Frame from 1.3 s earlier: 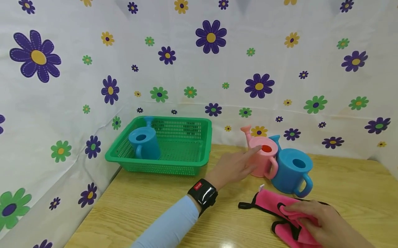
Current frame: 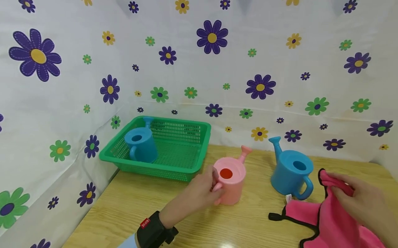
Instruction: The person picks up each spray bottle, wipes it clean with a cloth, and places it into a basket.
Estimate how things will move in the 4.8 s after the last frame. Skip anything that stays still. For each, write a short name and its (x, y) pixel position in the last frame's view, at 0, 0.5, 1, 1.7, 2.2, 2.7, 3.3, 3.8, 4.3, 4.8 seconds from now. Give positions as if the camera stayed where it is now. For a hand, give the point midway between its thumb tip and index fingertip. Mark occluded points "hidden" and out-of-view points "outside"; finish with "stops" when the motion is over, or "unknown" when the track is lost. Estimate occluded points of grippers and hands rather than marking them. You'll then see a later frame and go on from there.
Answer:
pink watering can: (229, 181) (225, 188) (228, 188) (234, 199) (238, 197) (239, 198) (242, 195) (240, 183) stops
pink cloth with black trim: (333, 219) (306, 218) (301, 223) (273, 225) (271, 225) (271, 228) (273, 233) (296, 225) stops
blue watering can: (292, 174) (268, 163) stops
left hand: (213, 180) (203, 192) (201, 176) (204, 180) (212, 177) (214, 179) (215, 177) (209, 170) stops
right hand: (317, 178) (273, 174) (275, 183) (242, 194) (234, 182) (231, 183) (229, 190) (225, 208) (229, 217) (231, 215)

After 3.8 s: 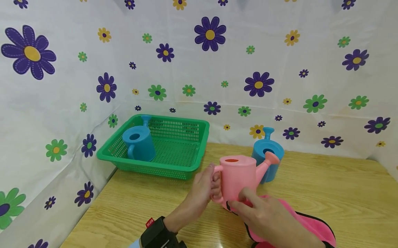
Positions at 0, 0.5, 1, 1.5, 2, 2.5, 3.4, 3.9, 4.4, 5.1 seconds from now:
pink watering can: (238, 181) (236, 180) (237, 183) (239, 193) (239, 202) (238, 204) (238, 204) (238, 201) (237, 194) (235, 188)
pink cloth with black trim: (295, 223) (294, 222) (295, 224) (292, 227) (275, 233) (273, 229) (273, 233) (279, 233) (298, 225) (302, 226)
left hand: (207, 169) (204, 167) (205, 170) (207, 176) (209, 181) (209, 183) (210, 183) (208, 182) (203, 177) (201, 174)
right hand: (224, 206) (228, 215) (230, 213) (229, 201) (237, 194) (240, 186) (236, 193) (232, 199) (231, 208) (233, 219)

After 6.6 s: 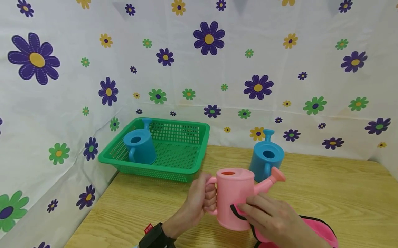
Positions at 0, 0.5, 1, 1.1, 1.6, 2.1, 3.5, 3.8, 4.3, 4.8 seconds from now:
pink watering can: (235, 198) (236, 202) (236, 206) (236, 206) (236, 206) (235, 202) (230, 192) (230, 191) (234, 198) (235, 203)
pink cloth with black trim: (298, 229) (280, 234) (274, 233) (273, 233) (274, 233) (275, 234) (302, 227) (299, 228) (280, 233) (275, 230)
right hand: (233, 211) (236, 203) (239, 192) (239, 192) (238, 194) (236, 201) (236, 220) (237, 214) (240, 205) (242, 193)

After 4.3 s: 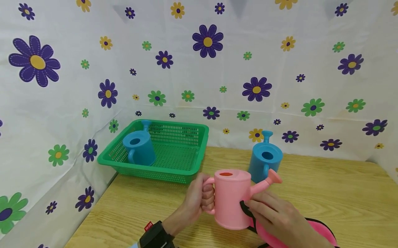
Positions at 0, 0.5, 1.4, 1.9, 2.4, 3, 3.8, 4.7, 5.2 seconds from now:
pink watering can: (233, 199) (233, 204) (233, 208) (230, 198) (227, 191) (223, 186) (231, 199) (233, 203) (233, 203)
pink cloth with black trim: (279, 234) (273, 231) (269, 232) (271, 234) (271, 234) (271, 237) (272, 234) (277, 228) (282, 226)
left hand: (200, 181) (202, 185) (201, 189) (196, 181) (193, 177) (189, 176) (197, 184) (200, 186) (200, 186)
right hand: (239, 206) (241, 194) (243, 189) (241, 193) (239, 197) (236, 204) (242, 193) (252, 184) (259, 179)

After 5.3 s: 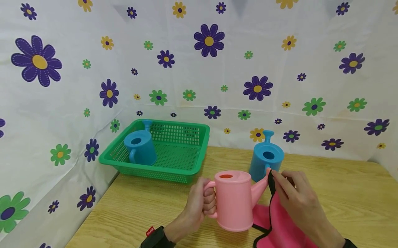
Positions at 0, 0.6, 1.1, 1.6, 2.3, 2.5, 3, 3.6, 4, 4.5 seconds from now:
pink cloth with black trim: (285, 222) (287, 221) (282, 222) (277, 226) (275, 230) (275, 230) (276, 228) (279, 225) (284, 224) (288, 223)
right hand: (262, 175) (266, 172) (262, 176) (252, 183) (245, 193) (244, 194) (249, 189) (256, 182) (263, 179) (270, 177)

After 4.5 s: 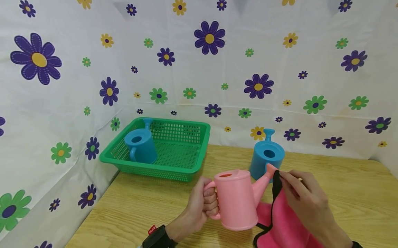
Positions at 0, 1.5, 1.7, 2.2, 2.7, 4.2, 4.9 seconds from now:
pink watering can: (236, 200) (249, 201) (249, 201) (247, 203) stops
pink cloth with black trim: (289, 222) (312, 211) (304, 210) (296, 210) (254, 198) (301, 220) (300, 221)
left hand: (202, 184) (218, 194) (218, 194) (219, 195) (220, 194) (215, 195) (217, 198)
right hand: (270, 175) (268, 164) (249, 172) (236, 181) (235, 195) (245, 195) (248, 184)

